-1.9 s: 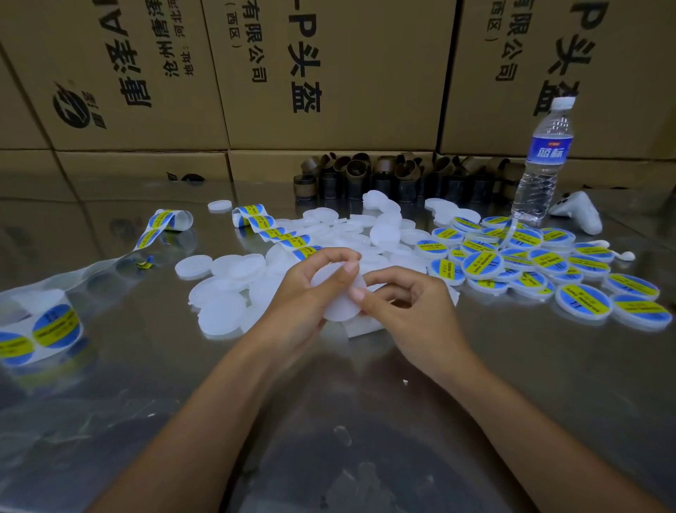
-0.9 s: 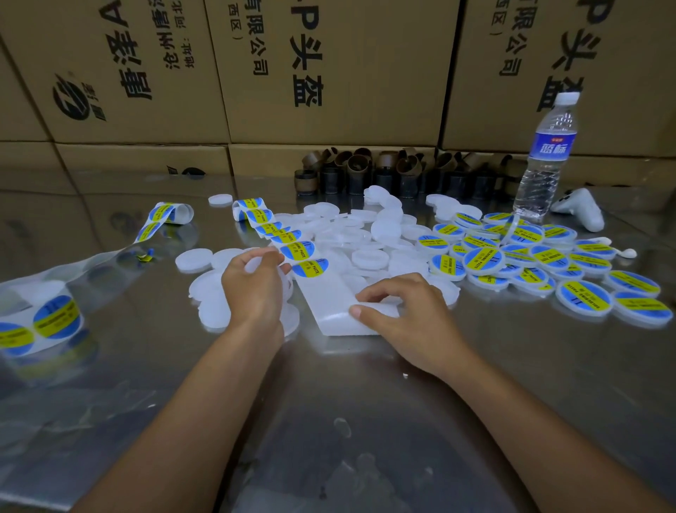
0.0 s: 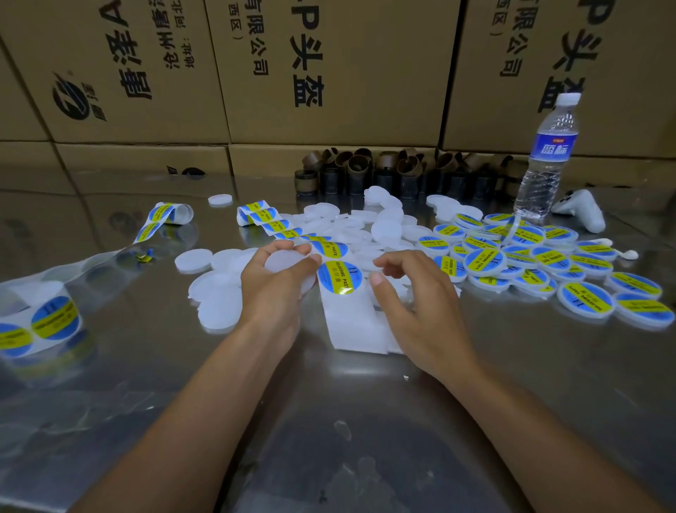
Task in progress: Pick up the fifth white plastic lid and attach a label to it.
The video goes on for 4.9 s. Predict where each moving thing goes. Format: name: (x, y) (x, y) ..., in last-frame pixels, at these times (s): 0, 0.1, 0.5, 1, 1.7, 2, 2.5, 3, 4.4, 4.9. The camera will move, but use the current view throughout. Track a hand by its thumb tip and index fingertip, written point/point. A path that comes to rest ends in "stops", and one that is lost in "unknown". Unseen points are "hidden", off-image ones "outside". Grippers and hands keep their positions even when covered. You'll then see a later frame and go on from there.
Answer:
white plastic lid: (289, 270) (301, 271) (318, 274) (320, 277) (317, 273) (316, 273) (312, 273) (314, 273) (341, 279) (346, 281)
strip of blue and yellow labels: (325, 250) (338, 247) (349, 253) (349, 259) (354, 256) (355, 258) (310, 245) (314, 244) (293, 235) (293, 235)
round blue and yellow label: (339, 277) (350, 280) (367, 284) (371, 289) (366, 289) (366, 293) (369, 291) (355, 262) (349, 275) (347, 280)
left hand: (319, 254)/(298, 242) (330, 256)/(309, 244) (348, 259)/(330, 243) (360, 260)/(340, 250) (349, 257)/(338, 258) (348, 259)/(338, 261) (344, 264)/(332, 264) (349, 262)/(335, 262) (303, 222)/(355, 247) (314, 223)/(366, 249)
right hand: (372, 274)/(370, 267) (367, 277)/(365, 261) (357, 285)/(362, 255) (359, 288)/(367, 272) (370, 279)/(366, 274) (372, 281)/(370, 279) (379, 281)/(377, 281) (368, 288)/(363, 231) (363, 275)/(358, 266) (358, 273)/(363, 269)

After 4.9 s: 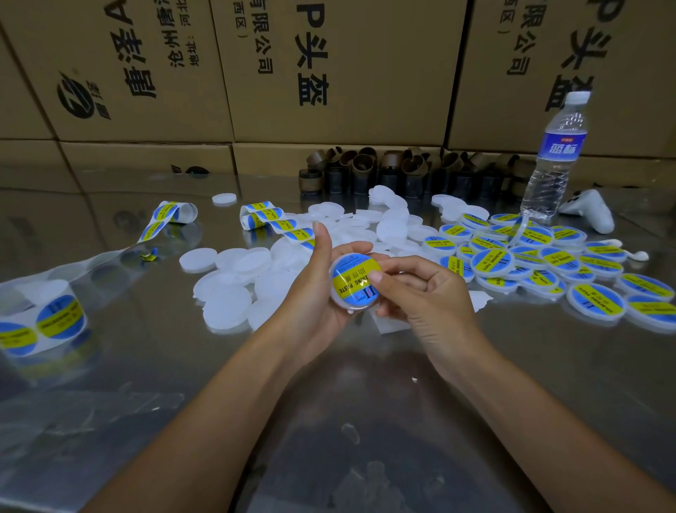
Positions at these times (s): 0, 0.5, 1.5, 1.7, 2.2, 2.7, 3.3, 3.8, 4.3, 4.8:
white plastic lid: (354, 281) (358, 283) (362, 282) (366, 284) (368, 284) (384, 274) (379, 266) (373, 269) (376, 261) (463, 239)
round blue and yellow label: (355, 280) (359, 281) (362, 282) (366, 284) (368, 284) (384, 274) (379, 266) (373, 269) (376, 261) (463, 239)
left hand: (322, 223)/(374, 249) (344, 232)/(383, 251) (372, 262)/(389, 241) (374, 259)/(394, 244) (373, 257)/(395, 245) (390, 276)/(391, 261) (369, 255)/(383, 249) (362, 243)/(384, 254) (381, 274)/(378, 252) (329, 241)/(337, 233)
right hand: (366, 274)/(371, 270) (369, 275)/(378, 274) (375, 262)/(385, 277) (380, 261)/(395, 279) (379, 258)/(382, 289) (402, 245)/(398, 267) (392, 253)/(396, 250) (384, 254)/(383, 246) (390, 252)/(394, 248) (481, 236)/(478, 226)

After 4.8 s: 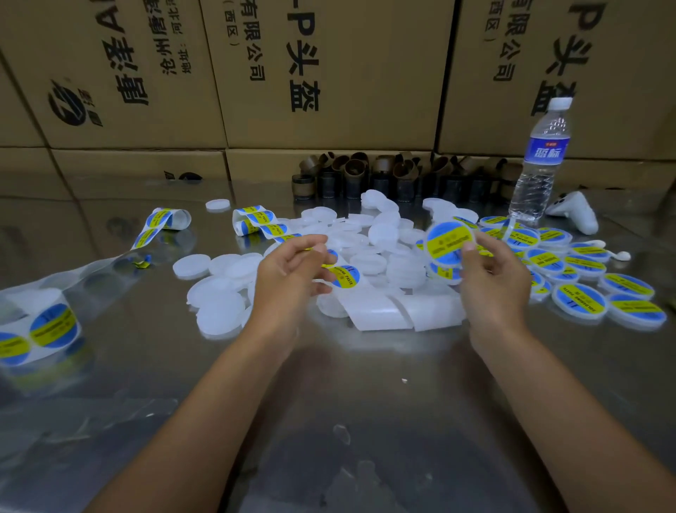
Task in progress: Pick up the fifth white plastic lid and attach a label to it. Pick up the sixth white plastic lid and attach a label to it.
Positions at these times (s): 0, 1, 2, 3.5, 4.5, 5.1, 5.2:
white plastic lid: (449, 243) (481, 281) hidden (484, 302) stops
white plastic lid: hidden hidden hidden (334, 269) (318, 282) (313, 283) (310, 280)
strip of blue and yellow labels: (287, 238) (287, 238) (287, 238) (353, 256) (335, 255) stops
round blue and yellow label: (449, 243) (481, 281) hidden (484, 301) stops
round blue and yellow label: (343, 276) (343, 276) (343, 276) (369, 268) (360, 275) (362, 258) (360, 266)
left hand: (320, 246)/(328, 239) (322, 285)/(326, 277) (338, 291)/(344, 262) (328, 254)/(329, 242) (329, 261)/(332, 257) (331, 246)/(331, 256) (331, 254)/(327, 253)
right hand: (467, 239)/(464, 230) (513, 263)/(533, 257) (464, 259)/(472, 236) (381, 290)/(381, 246) (389, 274)/(377, 270) (398, 273)/(392, 258) (393, 281)/(384, 271)

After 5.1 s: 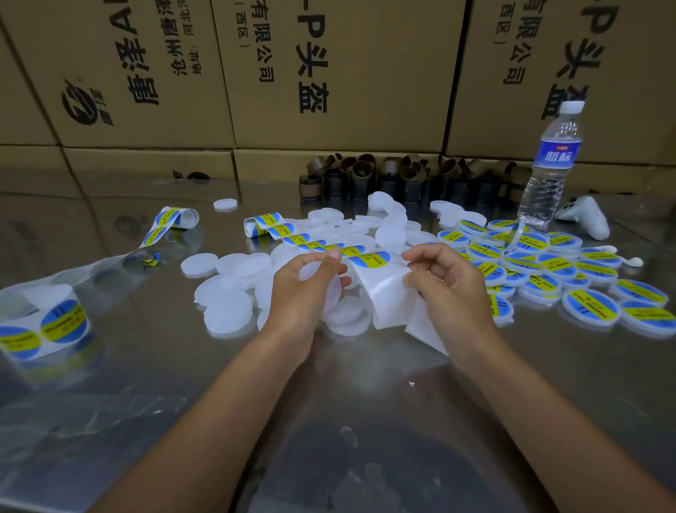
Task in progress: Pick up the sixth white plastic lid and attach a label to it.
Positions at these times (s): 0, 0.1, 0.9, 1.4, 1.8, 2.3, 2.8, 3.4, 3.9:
white plastic lid: (321, 283) (318, 281) (336, 282) (336, 283) (337, 283) (327, 285) (316, 276) (307, 270) (341, 278)
strip of blue and yellow labels: (350, 252) (349, 255) (368, 254) (368, 258) (369, 260) (363, 264) (347, 261) (296, 263) (296, 263)
round blue and yellow label: (371, 259) (368, 267) (382, 287) (381, 289) (381, 288) (375, 293) (403, 268) (403, 250) (362, 275)
left hand: (339, 247)/(339, 256) (339, 255)/(335, 254) (360, 265)/(354, 253) (361, 266)/(355, 253) (361, 268)/(357, 253) (357, 266)/(344, 261) (345, 266)/(330, 262) (310, 229)/(315, 236) (313, 227)/(360, 245)
right hand: (407, 275)/(401, 260) (401, 283)/(393, 273) (381, 279)/(386, 256) (378, 281)/(385, 268) (379, 280)/(388, 274) (387, 292)/(384, 288) (412, 274)/(412, 269) (408, 252)/(418, 251) (375, 279)/(380, 275)

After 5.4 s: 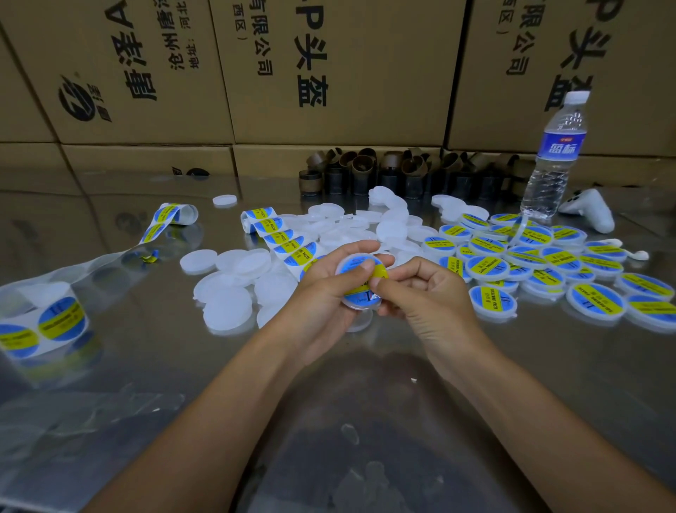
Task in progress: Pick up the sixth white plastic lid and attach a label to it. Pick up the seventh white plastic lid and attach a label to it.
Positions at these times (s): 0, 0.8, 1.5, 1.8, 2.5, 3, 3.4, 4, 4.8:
white plastic lid: (360, 281) (365, 284) (369, 281) (390, 269) (383, 265) (376, 259) (414, 237) (486, 271) (484, 272)
round blue and yellow label: (360, 280) (365, 284) (369, 281) (390, 269) (383, 265) (376, 259) (414, 237) (486, 271) (484, 271)
left hand: (371, 265)/(382, 248) (370, 255)/(393, 246) (369, 253)/(394, 240) (383, 275)/(392, 269) (388, 282)/(384, 261) (360, 249)/(375, 261) (334, 240)/(348, 240) (332, 259)/(347, 263) (367, 309)/(368, 290)
right hand: (368, 280)/(382, 281) (383, 267)/(391, 282) (378, 259)/(377, 276) (404, 243)/(402, 264) (399, 249)/(398, 266) (373, 267)/(387, 253) (428, 240)/(430, 228) (498, 262)/(512, 262) (494, 257)/(491, 247)

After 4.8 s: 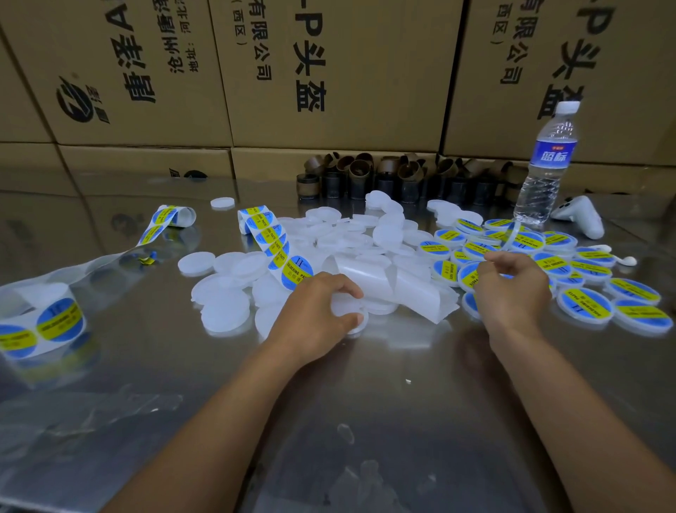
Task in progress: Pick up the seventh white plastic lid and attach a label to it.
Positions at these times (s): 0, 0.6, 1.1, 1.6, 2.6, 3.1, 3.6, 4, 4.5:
white plastic lid: (346, 309) (359, 291) (370, 291) (360, 270) (338, 270) (258, 243) (259, 248) (274, 252) (318, 274)
strip of blue and yellow labels: (287, 264) (287, 264) (287, 264) (287, 264) (287, 264) (287, 264) (287, 279) (306, 229) (346, 235)
left hand: (363, 312)/(365, 293) (381, 302)/(372, 262) (392, 310)/(376, 247) (324, 240)/(341, 249) (354, 244)/(362, 241) (262, 218)/(267, 208) (266, 223)/(269, 212) (280, 223)/(285, 217) (338, 244)/(341, 250)
right hand: (487, 262)/(484, 252) (459, 248)/(456, 237) (383, 272)/(389, 260) (373, 275)/(374, 256) (348, 282)/(361, 274) (327, 236)/(319, 228) (301, 266)/(316, 271) (354, 254)/(359, 251) (384, 250)/(382, 252)

